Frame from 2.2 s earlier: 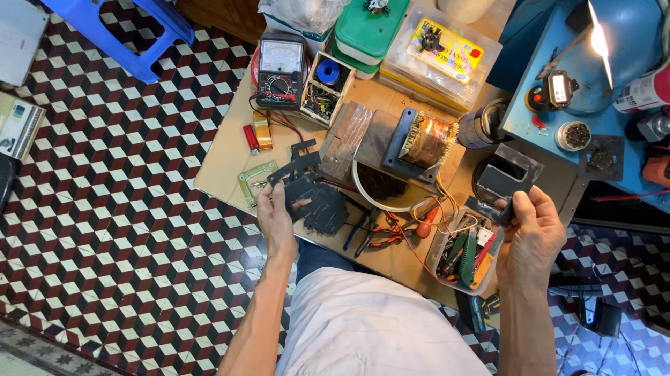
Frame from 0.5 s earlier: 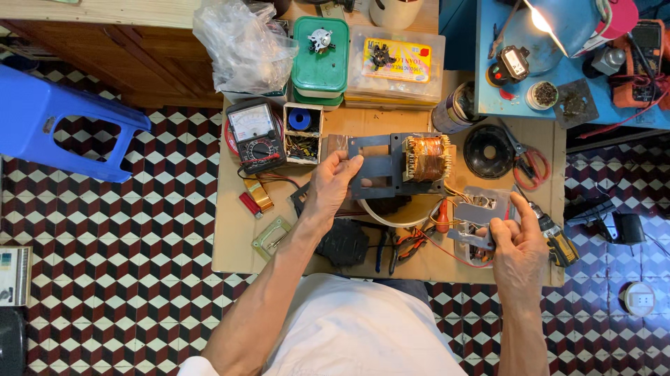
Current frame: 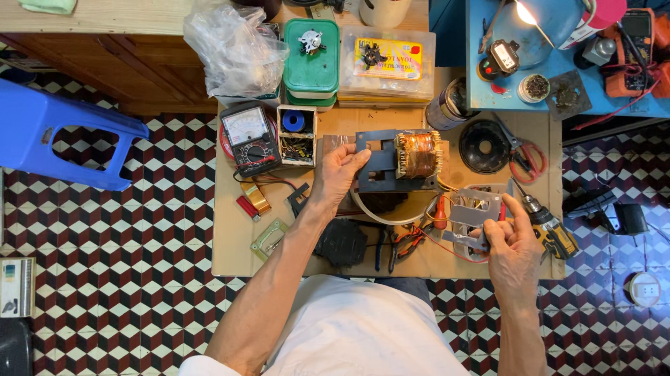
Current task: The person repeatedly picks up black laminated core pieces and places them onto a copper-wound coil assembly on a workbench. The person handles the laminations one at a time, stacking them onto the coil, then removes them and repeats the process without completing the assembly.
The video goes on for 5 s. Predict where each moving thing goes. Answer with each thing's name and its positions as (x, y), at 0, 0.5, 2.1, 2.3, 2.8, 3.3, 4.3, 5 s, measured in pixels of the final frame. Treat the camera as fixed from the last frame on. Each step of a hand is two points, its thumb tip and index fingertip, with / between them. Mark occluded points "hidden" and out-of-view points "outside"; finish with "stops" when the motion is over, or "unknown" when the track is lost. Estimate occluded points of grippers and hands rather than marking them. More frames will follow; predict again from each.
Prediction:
black E-shaped lamination: (472, 218) (480, 181) hidden hidden (475, 171) hidden hidden hidden
left hand: (367, 152)/(369, 152) (387, 159)/(380, 160) unknown
right hand: (487, 222)/(502, 196) (495, 191)/(513, 161) (443, 196)/(444, 179) (452, 198)/(453, 177) (481, 186)/(487, 165) (462, 185)/(465, 161) (412, 280)/(409, 266) (357, 275)/(357, 245)

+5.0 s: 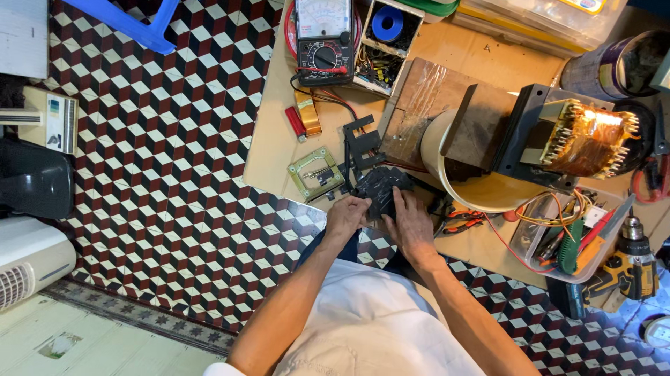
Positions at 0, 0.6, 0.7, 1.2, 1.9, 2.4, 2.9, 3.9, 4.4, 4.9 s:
black E-shaped lamination: hidden (407, 196) (408, 199) (451, 244) (504, 248) (496, 237) (503, 255) (634, 242) (612, 210) (609, 195)
black E-shaped lamination: hidden hidden hidden hidden (387, 188) (377, 184) (457, 252) (502, 130) (508, 134) (519, 134)
left hand: (370, 201)/(367, 207) (383, 194)/(366, 193) (382, 194)/(365, 194) (366, 179)/(361, 174) (375, 181)/(365, 170) (364, 172)/(364, 167) (458, 230)/(458, 226) (481, 122)/(477, 100) (495, 122)/(491, 107) (498, 137)/(485, 117)
right hand: (385, 217)/(397, 187) (421, 199)/(424, 188) (423, 205)/(426, 196) (460, 245)/(451, 235) (519, 264)/(527, 235) (519, 245)/(522, 231) (532, 248)/(532, 215) (665, 252)/(649, 229) (658, 208)/(623, 181) (649, 195)/(623, 164)

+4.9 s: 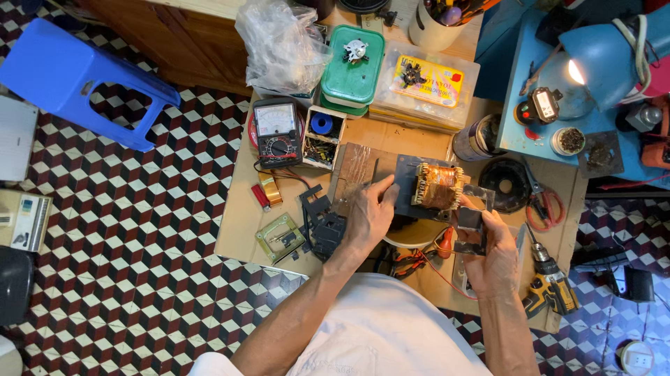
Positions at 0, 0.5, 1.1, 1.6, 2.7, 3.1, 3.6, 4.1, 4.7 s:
black E-shaped lamination: (471, 218) (473, 200) (451, 182) (449, 178) hidden hidden hidden hidden hidden
black E-shaped lamination: hidden hidden hidden hidden (334, 246) (327, 234) (334, 236) (362, 223) (389, 187)
black E-shaped lamination: hidden hidden hidden hidden hidden (349, 251) (347, 241) (399, 250) (484, 271)
left hand: (396, 189)/(389, 177) (403, 199)/(397, 169) (402, 198)/(396, 166) (401, 195)/(394, 163) (327, 245)/(317, 242) (319, 230)/(314, 235) (312, 229)/(316, 233) (350, 222)/(354, 214) (379, 188)/(383, 172)
right hand: (489, 215)/(474, 198) (492, 203)/(480, 196) (454, 182)/(454, 175) (454, 192)/(459, 171) (350, 265)/(375, 256) (356, 260)/(366, 248) (351, 251)/(351, 242) (408, 264)/(402, 251) (505, 275)/(491, 269)

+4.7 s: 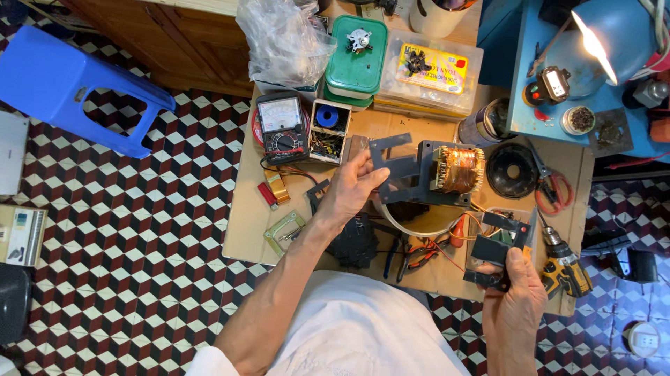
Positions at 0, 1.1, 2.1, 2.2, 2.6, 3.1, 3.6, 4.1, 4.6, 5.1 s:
black E-shaped lamination: (396, 168) (428, 163) (425, 161) (425, 161) (425, 161) hidden hidden hidden hidden hidden
black E-shaped lamination: (497, 251) (506, 184) (474, 170) (473, 168) (472, 165) hidden hidden hidden hidden hidden
black E-shaped lamination: hidden hidden hidden hidden hidden hidden (347, 244) (348, 243) (397, 272) (445, 294)
left hand: (385, 170)/(388, 155) (424, 166)/(419, 147) (422, 179)/(414, 153) (422, 182)/(412, 153) (419, 181)/(412, 151) (415, 180)/(409, 147) (329, 261)/(320, 258) (329, 260)/(320, 258) (344, 263)/(329, 262) (347, 253)/(338, 260)
right hand: (519, 254)/(504, 248) (523, 198)/(522, 186) (488, 173)/(487, 162) (485, 174)/(485, 162) (478, 173)/(474, 160) (472, 183)/(475, 167) (361, 263)/(369, 245) (351, 249)/(367, 228) (414, 282)/(417, 283) (464, 285)/(459, 280)

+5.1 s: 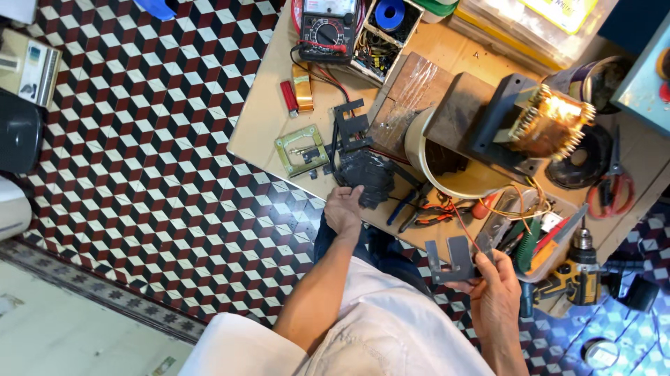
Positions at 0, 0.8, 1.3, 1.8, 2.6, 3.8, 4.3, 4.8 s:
black E-shaped lamination: (459, 258) (541, 250) (560, 237) (546, 230) (555, 137) (547, 124) hidden hidden
black E-shaped lamination: (362, 178) (351, 150) (461, 89) (475, 105) (485, 107) hidden hidden hidden
left hand: (361, 187)/(349, 192) (332, 160)/(329, 155) (427, 106)/(431, 102) (442, 114)/(443, 112) (468, 129)/(467, 106) (470, 125)/(469, 87) (322, 130)/(323, 129) (329, 180)/(316, 174)
right hand: (482, 256)/(477, 250) (556, 238)/(553, 227) (589, 230)/(576, 220) (574, 227)/(563, 211) (566, 155)/(583, 131) (525, 148)/(531, 121) (483, 205)/(484, 189) (339, 194)/(366, 182)

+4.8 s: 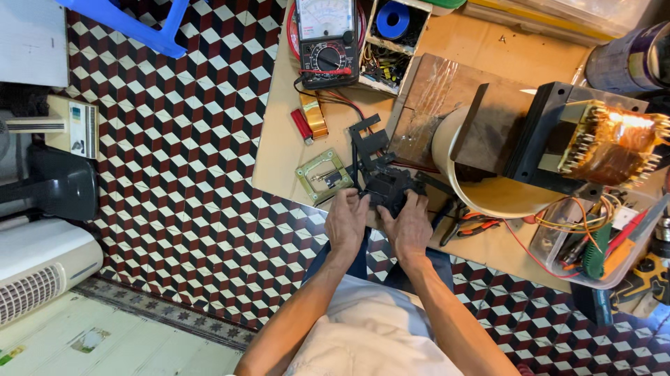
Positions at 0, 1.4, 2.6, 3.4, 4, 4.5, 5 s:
black E-shaped lamination: (390, 190) (433, 239) (528, 269) outside (635, 154) (669, 162) (621, 138)
black E-shaped lamination: hidden (395, 189) (389, 180) (503, 114) (510, 117) (525, 124) (532, 119)
left hand: (368, 199)/(354, 195) (387, 191)/(369, 177) (376, 159)/(375, 157) (486, 108)/(490, 99) (499, 107)/(503, 95) (526, 118)/(506, 108) (518, 139)/(516, 103)
right hand: (381, 211)/(408, 194) (463, 264)/(453, 247) (552, 277)/(537, 271) outside outside/(664, 163) outside (658, 160)/outside

